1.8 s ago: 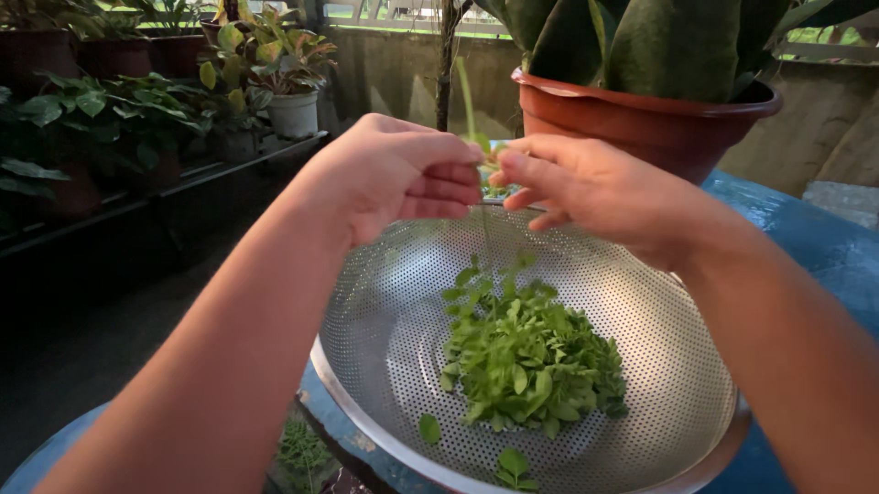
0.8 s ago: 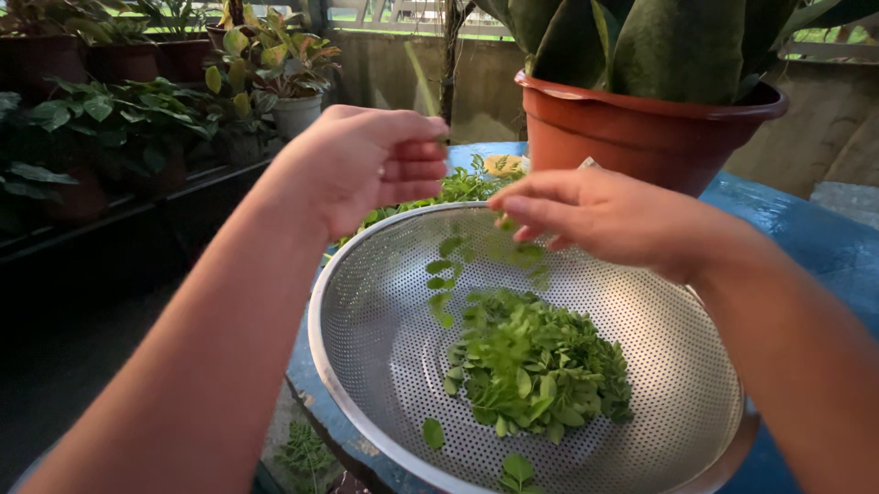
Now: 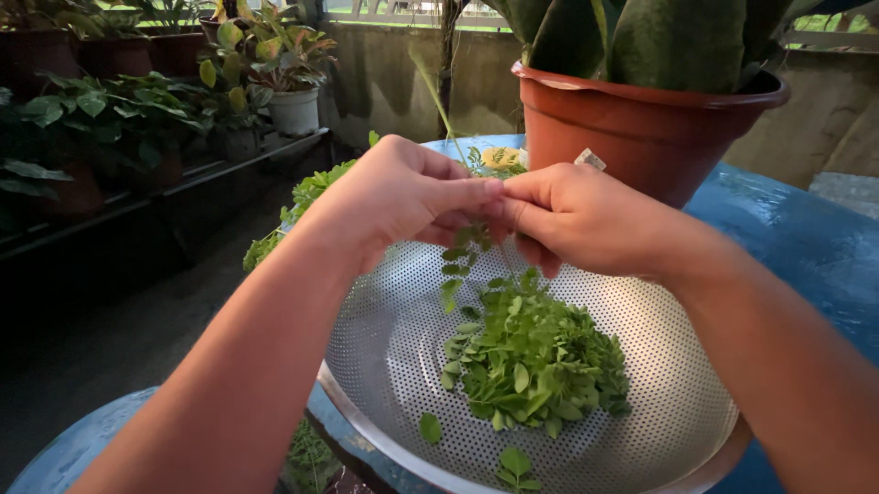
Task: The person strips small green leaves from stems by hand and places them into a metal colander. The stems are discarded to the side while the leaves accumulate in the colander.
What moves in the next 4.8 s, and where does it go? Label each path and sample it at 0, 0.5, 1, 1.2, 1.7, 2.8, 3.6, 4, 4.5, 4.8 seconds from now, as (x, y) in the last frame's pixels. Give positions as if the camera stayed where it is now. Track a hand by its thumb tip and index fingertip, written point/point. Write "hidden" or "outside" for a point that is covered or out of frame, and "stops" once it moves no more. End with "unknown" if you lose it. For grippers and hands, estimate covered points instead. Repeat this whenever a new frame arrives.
thin green leafy stem: (481, 206) (439, 183) (501, 180) (498, 164) (486, 145) hidden hidden hidden hidden hidden
thin green leafy stem: hidden hidden hidden hidden hidden hidden (364, 172) (440, 181) (513, 208) (479, 194)
left hand: (492, 182)/(480, 202) (447, 146)/(439, 171) (519, 149)/(491, 175) (506, 142)/(484, 170) (494, 101)/(476, 137) (386, 152)/(380, 162) (364, 155)/(360, 142) (512, 76)/(507, 76) (516, 152)/(500, 178) (480, 140)/(472, 159)
right hand: (489, 209)/(500, 247) (539, 203)/(560, 249) (506, 181)/(491, 204) (521, 180)/(516, 214) (513, 165)/(490, 206) (586, 162)/(576, 169) (561, 191)/(558, 176) (495, 181)/(477, 187) (521, 176)/(515, 214) (523, 179)/(534, 223)

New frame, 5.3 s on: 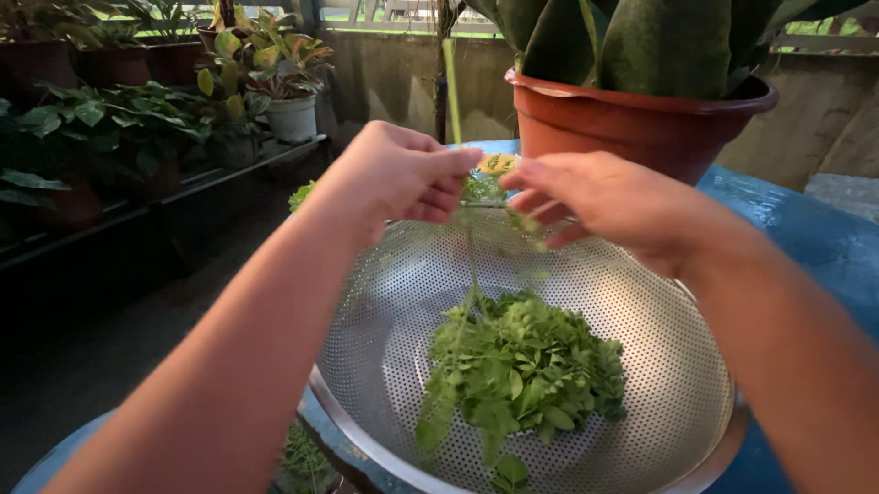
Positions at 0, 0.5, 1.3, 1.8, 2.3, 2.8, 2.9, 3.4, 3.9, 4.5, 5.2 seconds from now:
thin green leafy stem: (468, 226) (449, 200) (482, 195) (415, 183) (476, 179) (458, 164) (431, 155) (455, 139) (380, 108) (497, 122) (635, 234)
left hand: (474, 155)/(456, 179) (449, 136)/(433, 160) (494, 165)/(465, 192) (421, 154)/(415, 175) (485, 158)/(479, 179) (462, 154)/(460, 179) (431, 141)/(433, 164) (454, 122)/(457, 146) (391, 104)/(396, 127) (493, 183)/(487, 194) (353, 256)/(340, 253)
right hand: (526, 171)/(510, 198) (514, 186)/(521, 226) (491, 212)/(492, 241) (523, 219)/(534, 258) (495, 184)/(485, 217) (513, 190)/(513, 224) (530, 194)/(537, 233) (493, 189)/(482, 232) (527, 233)/(517, 262) (531, 152)/(520, 154) (628, 226)/(628, 220)

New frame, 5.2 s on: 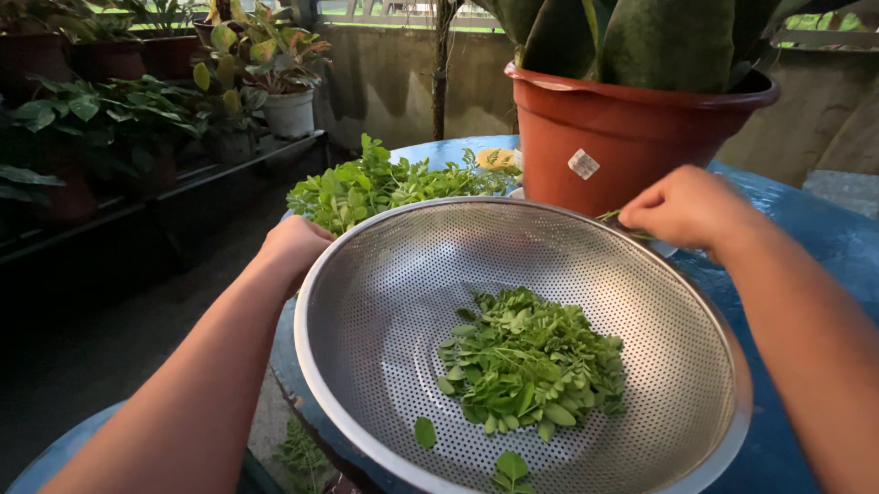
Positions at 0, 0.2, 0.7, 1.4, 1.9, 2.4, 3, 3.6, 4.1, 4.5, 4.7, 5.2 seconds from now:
thin green leafy stem: (635, 229) (660, 249) hidden hidden hidden hidden hidden hidden hidden hidden hidden hidden
thick green leafy stem: hidden (346, 204) (486, 100) (465, 152) (335, 103) (475, 233) (471, 244) (463, 216) (442, 195) (466, 209) (464, 180) (427, 167)
left hand: (351, 252)/(338, 249) (346, 221)/(331, 225) (398, 137)/(384, 132) (451, 148)/(458, 152) (304, 88)/(311, 104) (434, 168)/(429, 195) (428, 148)/(430, 172) (426, 98)/(438, 139) (430, 149)/(434, 165) (462, 154)/(441, 184) (484, 164)/(462, 191) (432, 139)/(416, 170)
right hand: (628, 222)/(628, 216) (618, 191)/(617, 181) (509, 108)/(510, 96) (467, 161)/(457, 198) (514, 213)/(518, 249) (468, 165)/(455, 184) (500, 186)/(508, 225) (479, 217)/(483, 253) (510, 204)/(521, 243) (518, 154)/(496, 186) (492, 165)/(465, 203) (522, 187)/(532, 229)

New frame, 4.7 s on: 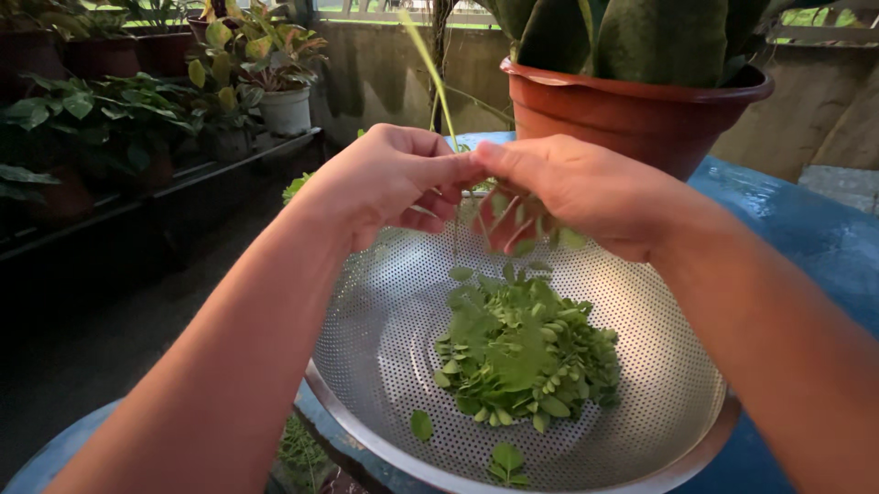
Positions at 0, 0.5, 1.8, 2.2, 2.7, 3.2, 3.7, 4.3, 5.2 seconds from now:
thick green leafy stem: (460, 172) (423, 159) (378, 120) (500, 143) (605, 178) (660, 243) hidden hidden hidden
small green leafy stem: hidden hidden hidden hidden hidden hidden (339, 152) (483, 179) (479, 207)
left hand: (480, 156)/(458, 184) (428, 132)/(412, 164) (393, 118)/(386, 144) (538, 159)/(525, 193) (344, 217)/(329, 221) (338, 253)/(308, 250) (323, 169)/(318, 171) (456, 114)/(438, 132) (479, 153)/(468, 174)
right hand: (488, 157)/(461, 196) (518, 179)/(528, 221) (516, 180)/(512, 206) (504, 129)/(491, 157) (602, 176)/(594, 176) (563, 184)/(572, 164) (537, 178)/(539, 166) (485, 167)/(485, 155) (485, 187)/(469, 203)

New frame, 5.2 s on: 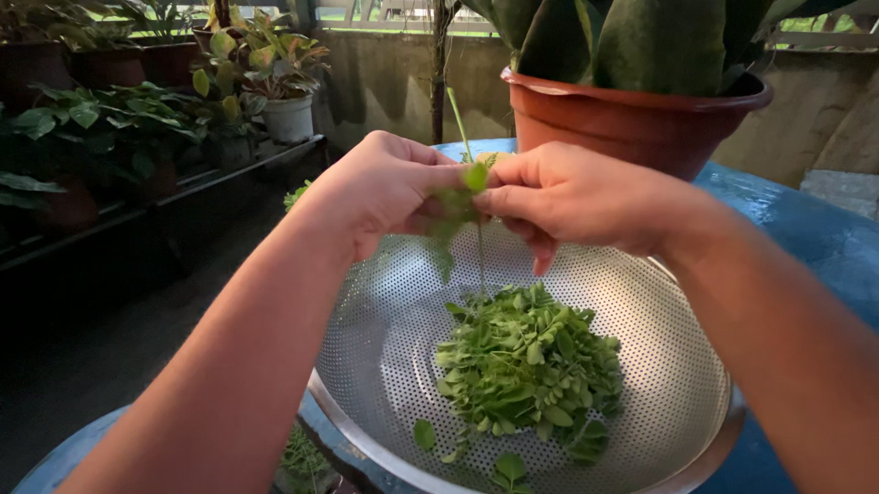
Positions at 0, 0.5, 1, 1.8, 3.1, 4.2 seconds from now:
small green leafy stem: (479, 220) (430, 199) (481, 208) (463, 197) (405, 158) (459, 139)
left hand: (479, 167)/(468, 187) (417, 148)/(418, 164) (486, 173)/(469, 193) (444, 129)/(428, 154) (400, 128)/(399, 143) (445, 114)/(446, 135)
right hand: (485, 200)/(470, 215) (504, 193)/(522, 233) (485, 188)/(468, 209) (475, 236)/(482, 256) (491, 191)/(508, 236) (473, 168)/(460, 199)

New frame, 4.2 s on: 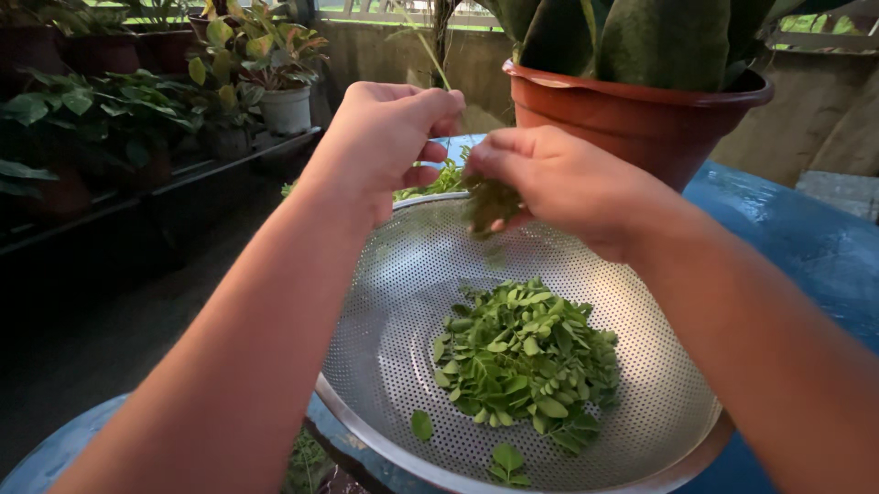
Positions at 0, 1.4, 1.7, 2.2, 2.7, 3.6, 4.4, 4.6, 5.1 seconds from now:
large branching leafy stem: hidden (350, 190) (363, 155) (448, 91) (488, 130) (420, 140) (459, 180) (457, 175) (402, 179)
left hand: (450, 98)/(451, 120) (328, 260)/(288, 253) (300, 190)/(295, 191) (392, 15)/(371, 14) outside (335, 16)/(339, 48) (471, 92)/(433, 106) (458, 82)/(421, 104) (340, 15)/(340, 47)
right hand: (478, 153)/(464, 185) (574, 169)/(572, 166) (554, 186)/(558, 184) (500, 84)/(504, 61) (483, 137)/(494, 122) (504, 192)/(501, 211) (480, 131)/(478, 174) (495, 131)/(497, 175) (533, 228)/(545, 259)

